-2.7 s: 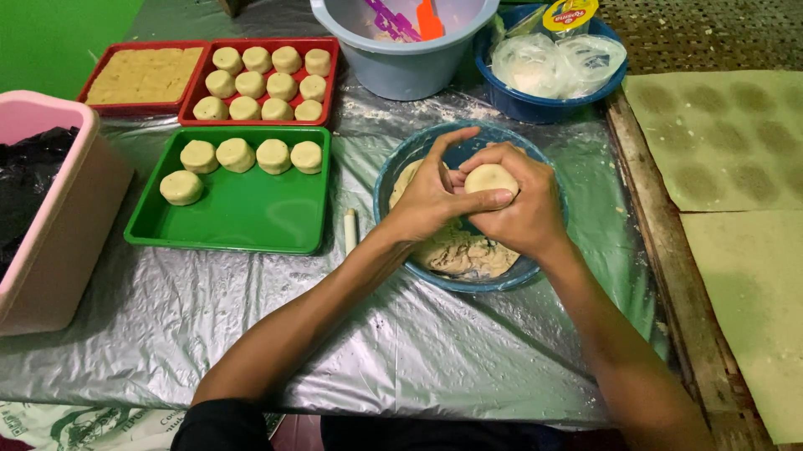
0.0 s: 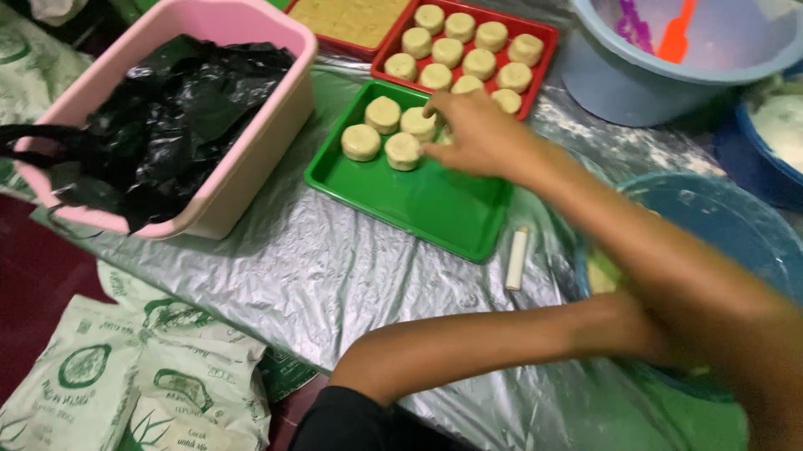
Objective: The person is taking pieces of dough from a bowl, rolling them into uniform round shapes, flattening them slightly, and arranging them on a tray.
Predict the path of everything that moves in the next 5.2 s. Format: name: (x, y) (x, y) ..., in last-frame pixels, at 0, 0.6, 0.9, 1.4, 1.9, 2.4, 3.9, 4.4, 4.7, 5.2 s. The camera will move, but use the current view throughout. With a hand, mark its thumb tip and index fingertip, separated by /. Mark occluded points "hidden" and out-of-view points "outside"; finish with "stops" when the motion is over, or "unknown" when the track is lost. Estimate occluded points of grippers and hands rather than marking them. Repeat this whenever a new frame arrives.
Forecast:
palm-sized dough piece: hidden hidden hidden hidden hidden hidden hidden (754, 312) (770, 282) (719, 259)
left hand: outside/(800, 333) (690, 332)/(673, 319) (715, 288)/(720, 292) (713, 281)/(712, 267) (711, 278)/(715, 261) (722, 280)/(704, 265) (737, 277)/(696, 247) (744, 264)/(693, 268) (763, 226)/(724, 235) (801, 284)/(792, 259)
right hand: (435, 159)/(435, 124) (743, 289)/(733, 257) (719, 379)/(715, 343) (664, 351)/(700, 348) (693, 343)/(716, 332) (640, 359)/(661, 325) (695, 353)/(704, 339) (741, 319)/(732, 306) outside/(742, 252) (718, 294)/(711, 263)

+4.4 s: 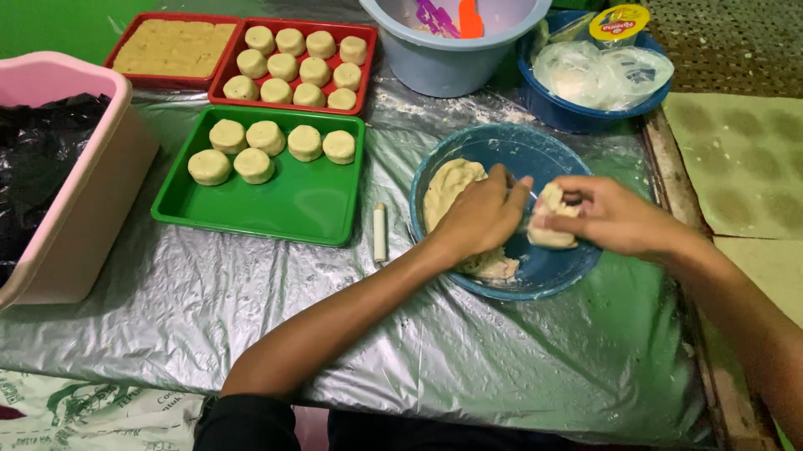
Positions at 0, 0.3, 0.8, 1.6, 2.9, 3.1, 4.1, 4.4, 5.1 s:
palm-sized dough piece: (551, 218) (548, 191) (505, 183) (482, 189) (539, 176) (535, 177) (480, 176) (472, 175) (565, 184)
left hand: (524, 182)/(506, 198) (513, 148)/(511, 165) (546, 183)/(545, 168) (497, 127)/(490, 182) (491, 119)/(514, 162) (499, 130)/(516, 171) (522, 150)/(510, 186) (501, 128)/(486, 189) (459, 111)/(518, 132)
right hand: (543, 226)/(539, 218) (563, 162)/(528, 174) (516, 211)/(508, 189) (514, 218)/(522, 215) (552, 124)/(527, 178) (549, 112)/(522, 180) (584, 122)/(536, 127) (539, 143)/(515, 138) (547, 132)/(534, 197)

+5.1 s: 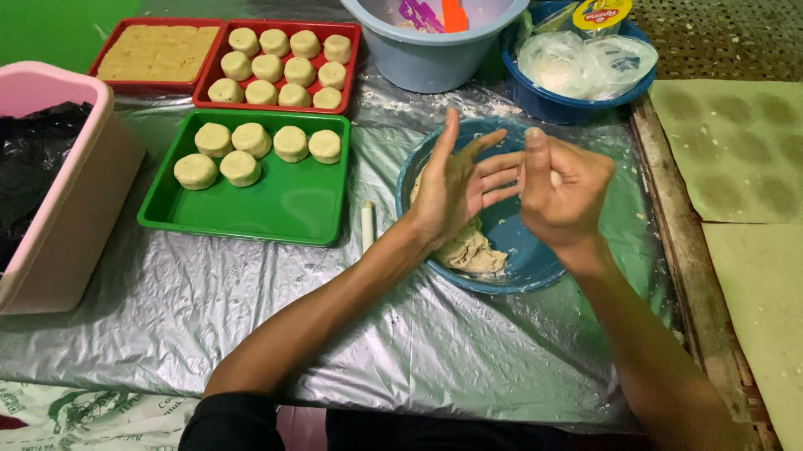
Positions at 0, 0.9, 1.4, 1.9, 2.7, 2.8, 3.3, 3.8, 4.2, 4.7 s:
palm-sized dough piece: (553, 182) (455, 166) (454, 169) (461, 168) (466, 168) (466, 169) (479, 172) (465, 170) (483, 172) (478, 177)
left hand: (445, 112)/(507, 131) (494, 141)/(487, 161) (492, 143)/(474, 174) (502, 156)/(483, 180) (505, 161)/(488, 179) (504, 158)/(492, 178) (521, 166)/(524, 165) (509, 140)/(480, 187) (511, 173)/(512, 162) (457, 116)/(510, 142)
right hand: (533, 131)/(523, 196) (513, 197)/(501, 187) (501, 271)/(500, 254) (502, 267)/(509, 262) (530, 250)/(514, 259) (540, 244)/(511, 220) (512, 183)/(512, 167) (547, 156)/(542, 142) (533, 147)/(533, 125) (490, 180)/(473, 140)

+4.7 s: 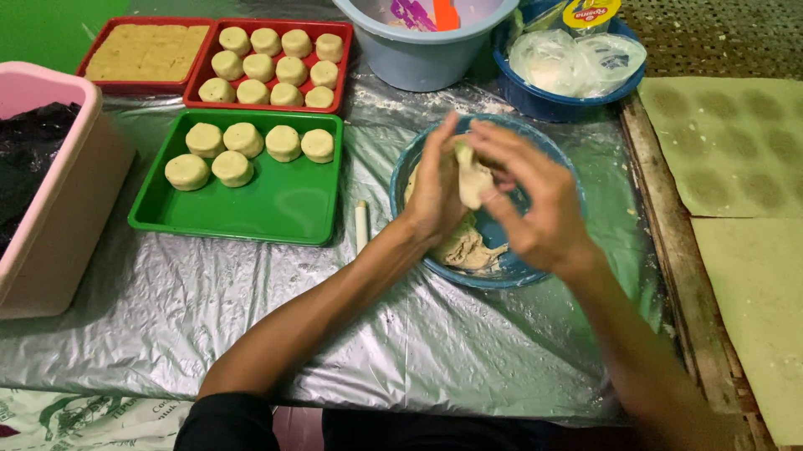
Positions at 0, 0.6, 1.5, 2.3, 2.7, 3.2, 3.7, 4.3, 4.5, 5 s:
palm-sized dough piece: (472, 178) (530, 200) (469, 181) (483, 189) (482, 189) (488, 179) (491, 180) (486, 184) (487, 183) (472, 184)
left hand: (450, 117)/(503, 143) (468, 136)/(519, 155) (516, 165)/(503, 188) (508, 198)/(497, 203) (494, 196)/(484, 204) (509, 191)/(487, 198) (491, 164)/(497, 195) (470, 133)/(481, 202) (479, 140)/(479, 207) (495, 160)/(491, 195)
right hand: (483, 181)/(466, 141) (575, 149)/(526, 209) (574, 133)/(524, 124) (488, 193)/(483, 181) (486, 194)/(480, 176) (501, 171)/(497, 151) (512, 159)/(510, 140) (484, 188)/(482, 169) (484, 182)/(476, 171) (524, 150)/(519, 139)

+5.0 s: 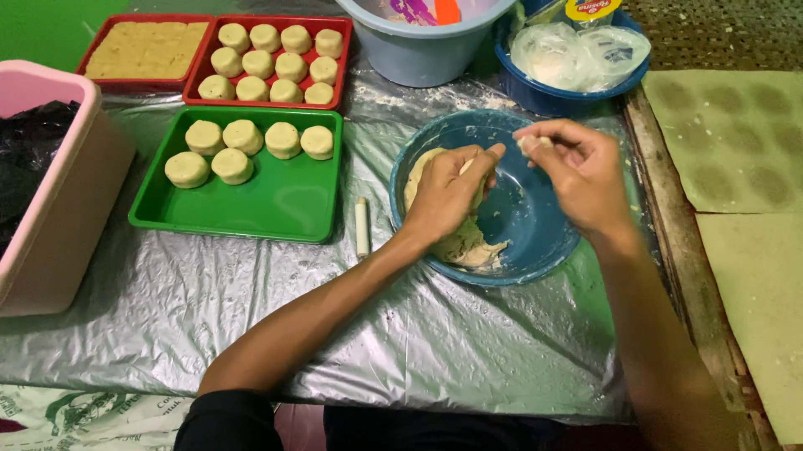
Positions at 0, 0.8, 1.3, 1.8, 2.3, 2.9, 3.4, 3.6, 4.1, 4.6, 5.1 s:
palm-sized dough piece: (472, 179) (494, 185) (491, 187) (487, 180) (475, 172) (559, 189) (469, 193) (484, 177) (470, 180) (525, 189) (504, 197)
left hand: (494, 154)/(491, 190) (497, 152)/(495, 210) (487, 155)/(501, 189) (501, 156)/(507, 175) (463, 116)/(494, 152) (479, 129)/(507, 145) (455, 124)/(492, 122) (527, 158)/(522, 156) (504, 150)/(486, 204) (484, 128)/(519, 150) (474, 150)/(503, 101)
right hand: (525, 143)/(519, 133) (502, 177)/(509, 137) (529, 156)/(535, 135) (491, 232)/(505, 229) (512, 156)/(502, 121) (544, 141)/(526, 194) (451, 217)/(454, 147) (482, 189)/(498, 101) (544, 147)/(518, 105) (533, 157)/(507, 183) (536, 151)/(517, 80)

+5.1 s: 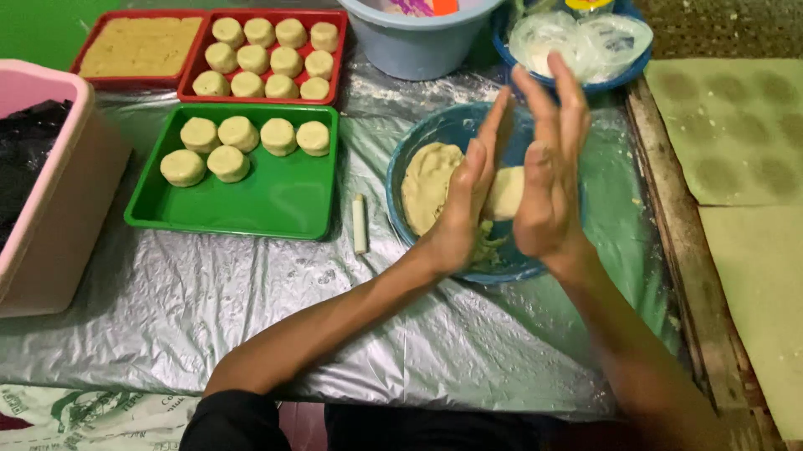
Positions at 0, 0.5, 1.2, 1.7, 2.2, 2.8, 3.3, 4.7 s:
palm-sized dough piece: (506, 193) (543, 192) (532, 194) (477, 186) (508, 193) (542, 198) (518, 188) (515, 176)
left hand: (475, 145)/(505, 93) (544, 204)/(537, 113) (540, 179)/(515, 134) (453, 117)/(443, 77) (516, 181)/(492, 92) (572, 211)/(510, 141) (539, 150)/(511, 212) (521, 183)/(505, 122)
right hand: (539, 145)/(520, 70) (633, 165)/(623, 53) (610, 154)/(575, 71) (504, 198)/(489, 128) (549, 158)/(512, 109) (560, 200)/(550, 126) (575, 179)/(558, 82) (481, 176)/(495, 166)

